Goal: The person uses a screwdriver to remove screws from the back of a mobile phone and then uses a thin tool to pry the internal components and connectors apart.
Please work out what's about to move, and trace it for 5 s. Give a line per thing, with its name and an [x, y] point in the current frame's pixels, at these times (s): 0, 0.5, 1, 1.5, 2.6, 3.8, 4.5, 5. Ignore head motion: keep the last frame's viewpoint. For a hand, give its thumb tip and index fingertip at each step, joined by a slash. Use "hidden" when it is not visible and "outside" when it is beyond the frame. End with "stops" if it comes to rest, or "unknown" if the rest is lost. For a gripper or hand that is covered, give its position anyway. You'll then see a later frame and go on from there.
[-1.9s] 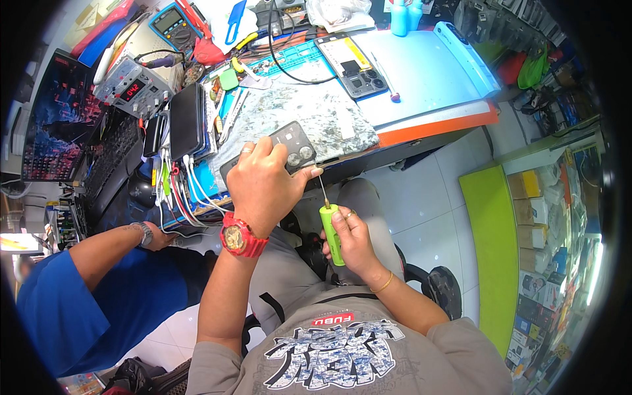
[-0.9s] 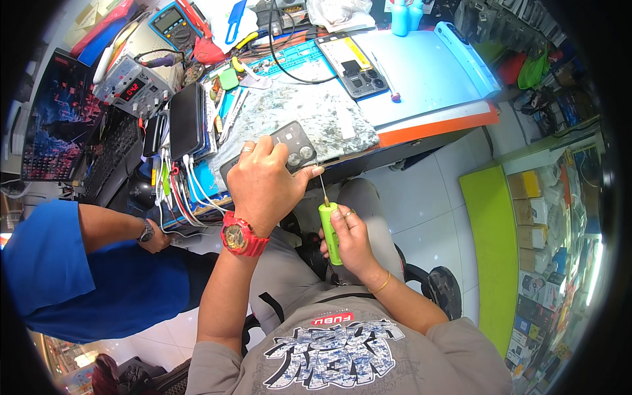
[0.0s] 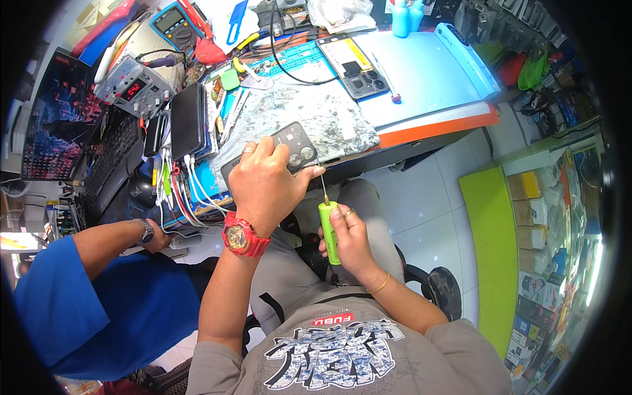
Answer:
green-handled screwdriver tool: [330, 221] [329, 220] [354, 228] [352, 211] [355, 208] [356, 206] [355, 205] [352, 210]
left hand: [317, 172]/[281, 169] [315, 172]/[281, 170] [285, 177]/[291, 155] [302, 178]/[283, 160] stops
right hand: [331, 209]/[320, 209] [334, 208]/[321, 208] [355, 229]/[347, 219] [347, 221]/[354, 202] [352, 216]/[357, 200] [352, 213]/[356, 198] [349, 211]/[356, 197] [350, 219]/[354, 201]

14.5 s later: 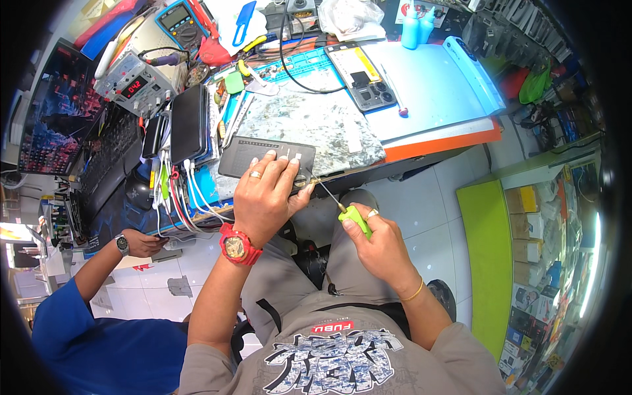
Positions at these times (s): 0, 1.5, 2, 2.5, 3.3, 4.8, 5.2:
green-handled screwdriver tool: [350, 215] [351, 213] [351, 212] [351, 209] [351, 208] [352, 207] [354, 203]
right hand: [346, 222]/[353, 210] [347, 218]/[354, 208] [347, 217]/[354, 206] [348, 214]/[354, 203] [348, 213]/[354, 204] [348, 211]/[355, 203] [350, 207]/[357, 199]

